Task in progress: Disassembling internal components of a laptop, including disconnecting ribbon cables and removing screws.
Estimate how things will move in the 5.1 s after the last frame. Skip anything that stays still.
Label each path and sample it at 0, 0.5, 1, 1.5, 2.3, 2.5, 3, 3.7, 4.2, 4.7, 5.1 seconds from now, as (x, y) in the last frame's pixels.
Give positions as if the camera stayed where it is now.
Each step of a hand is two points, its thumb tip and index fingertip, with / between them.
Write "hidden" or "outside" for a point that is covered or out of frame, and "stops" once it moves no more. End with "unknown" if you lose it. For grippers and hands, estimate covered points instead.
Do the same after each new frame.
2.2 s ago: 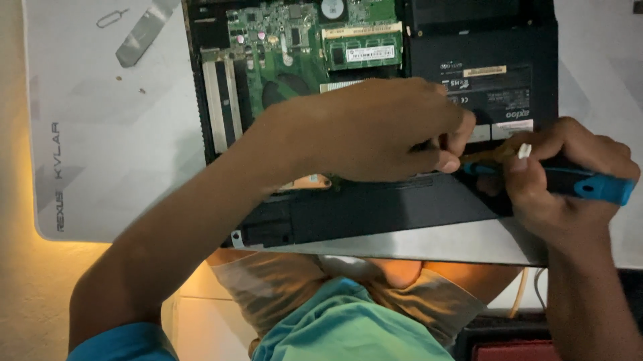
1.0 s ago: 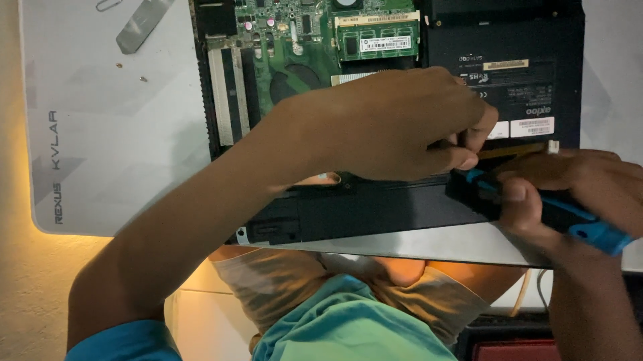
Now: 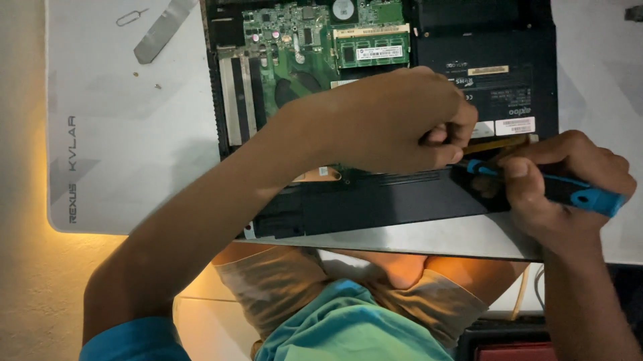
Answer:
blue and black screwdriver: (551, 188) (545, 190) (535, 198) (552, 190) (544, 189) (542, 193) (514, 188) (545, 182) (532, 189) (543, 177) (537, 183)
amber ribbon cable: (498, 143) (496, 146) (490, 147) (489, 145) (490, 146) (486, 149) (484, 141) (483, 130) stops
left hand: (445, 151)/(439, 156) (447, 156)/(433, 156) (430, 149)/(433, 148) (433, 149)/(438, 149) (437, 158)/(436, 152) (433, 150)/(434, 148) (423, 145)/(434, 148) (443, 155)/(433, 145) (438, 153)/(432, 146) (439, 156)/(438, 144) (438, 152)/(430, 146)
right hand: (505, 160)/(524, 166) (493, 164)/(514, 170) (486, 168)/(508, 182) (508, 158)/(523, 165) (485, 162)/(510, 172) (489, 166)/(507, 176) (470, 171)/(479, 176) (494, 161)/(509, 168) (471, 168)/(491, 173) (486, 156)/(505, 164) (485, 157)/(505, 167)

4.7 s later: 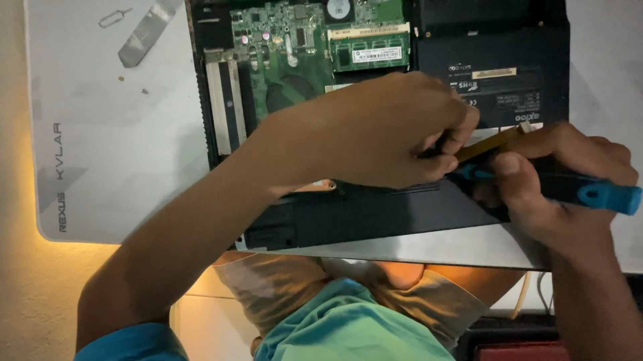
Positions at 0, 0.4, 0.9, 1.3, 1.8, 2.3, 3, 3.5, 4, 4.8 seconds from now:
blue and black screwdriver: (555, 187) (547, 192) (538, 193) (565, 178) (546, 182) (590, 179) (586, 205) (504, 259) (488, 259) (530, 296)
amber ribbon cable: (491, 142) (487, 141) (485, 145) (492, 143) (490, 148) (497, 164) (492, 188) (457, 192) (443, 192) (464, 192)
left hand: (442, 164)/(441, 152) (440, 161)/(432, 154) (438, 162)/(439, 151) (441, 168)/(435, 157) (438, 165)/(433, 161) (468, 193)/(448, 158) (439, 183)/(442, 179) (404, 175)/(440, 158) (401, 176)/(440, 155) (399, 178)/(450, 154)
right hand: (493, 162)/(514, 171) (492, 163)/(514, 173) (480, 164)/(492, 174) (499, 154)/(512, 168) (493, 156)/(502, 168) (588, 178)/(593, 168) (570, 200)/(562, 190) (490, 275)/(468, 219) (468, 251)/(467, 228) (478, 282)/(457, 237)

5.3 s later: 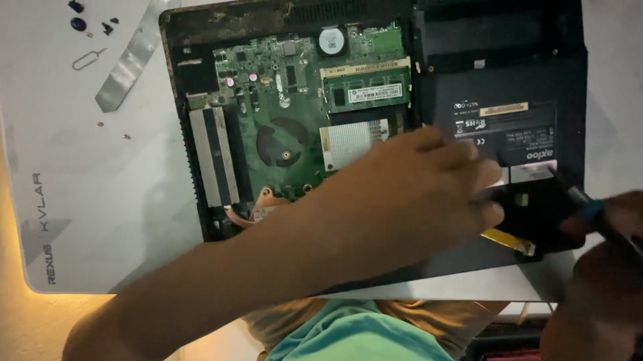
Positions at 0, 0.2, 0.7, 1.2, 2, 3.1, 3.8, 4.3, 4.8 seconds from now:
blue and black screwdriver: (601, 219) (586, 190) (557, 271) (541, 286) (617, 262) (607, 199) (570, 215) (589, 217) outside
amber ribbon cable: (506, 240) (557, 206) (588, 186) (566, 186) (555, 196) (478, 191) hidden hidden hidden
left hand: (442, 227)/(482, 206) (505, 200)/(518, 178) (506, 171)/(506, 161) (489, 167)/(492, 168) (492, 171)/(491, 166) (514, 268)/(425, 173) (439, 236)/(467, 198) (319, 236)/(336, 211) (354, 206)/(376, 203)
right hand: (578, 237)/(595, 220) (570, 220)/(594, 185) (497, 228)/(507, 231) (491, 227)/(494, 238) (541, 213)/(534, 223) (557, 169)/(530, 173) (544, 195)/(518, 199) (554, 201)/(522, 193) (590, 86)/(573, 72)

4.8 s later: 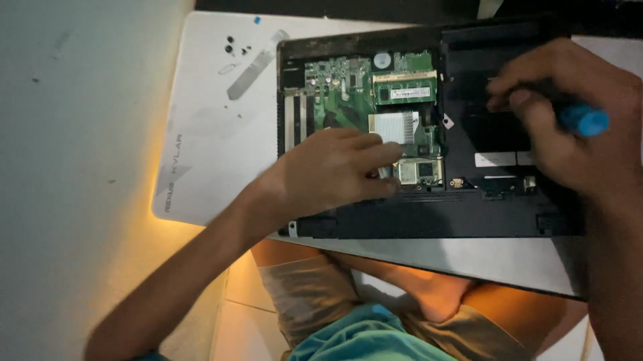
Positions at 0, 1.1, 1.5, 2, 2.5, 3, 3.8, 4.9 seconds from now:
blue and black screwdriver: (568, 113) (534, 157) (504, 184) (501, 191) (485, 201) (491, 185) (493, 199) (550, 155)
left hand: (374, 179)/(389, 178) (388, 157)/(394, 143) (386, 162)/(406, 137) (399, 204)/(412, 192) (381, 159)/(395, 134) (416, 163)/(425, 141) (414, 169)/(431, 157) (419, 176)/(427, 155)
right hand: (528, 99)/(508, 89) (496, 156)/(491, 147) (488, 193)/(473, 170) (478, 196)/(464, 167) (467, 190)/(469, 171) (485, 197)/(478, 167) (495, 209)/(474, 170) (517, 159)/(518, 143)

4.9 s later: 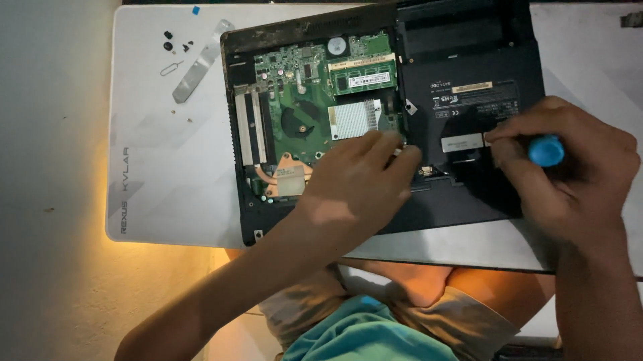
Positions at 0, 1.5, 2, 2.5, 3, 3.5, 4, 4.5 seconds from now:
blue and black screwdriver: (537, 149) (476, 179) (494, 187) (484, 209) (448, 208) (453, 214) (536, 214) (535, 216)
left hand: (405, 180)/(410, 158) (405, 216)/(396, 168) (390, 232)/(387, 222) (370, 212)/(367, 207) (366, 187)/(363, 183) (362, 178)/(358, 173) (362, 181)/(357, 179) (363, 205)/(355, 192)
right hand: (503, 154)/(504, 139) (474, 194)/(457, 164) (476, 187)/(465, 169) (478, 203)/(448, 186) (430, 218)/(440, 184) (423, 217)/(430, 192) (509, 215)/(480, 179) (488, 224)/(487, 214)

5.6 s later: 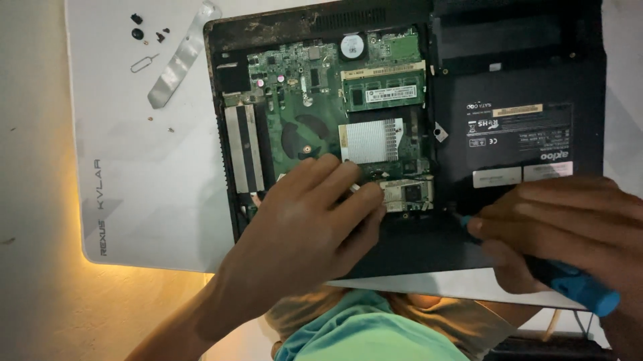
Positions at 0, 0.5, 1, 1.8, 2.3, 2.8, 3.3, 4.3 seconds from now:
blue and black screwdriver: (548, 269) (640, 169) outside outside (530, 157) (488, 219) (497, 223) (551, 231)
amber ribbon cable: (355, 188) (386, 161) (615, 112) (574, 180) hidden hidden hidden (452, 206)
opened black laptop: (408, 145) (408, 145) (408, 145) (408, 145) (366, 148) (388, 128) stops
left hand: (375, 214)/(373, 202) (375, 204)/(418, 161) (640, 143)/outside (468, 226)/(538, 167) (309, 271)/(285, 227) (446, 206)/(448, 203) (407, 200)/(415, 194) (421, 217)/(427, 206)
right hand: (493, 244)/(480, 233) outside/(630, 157) (584, 168)/(622, 136) (624, 182)/outside (486, 162)/(501, 150) (464, 240)/(442, 220) (509, 232)/(455, 196) (511, 238)/(488, 206)

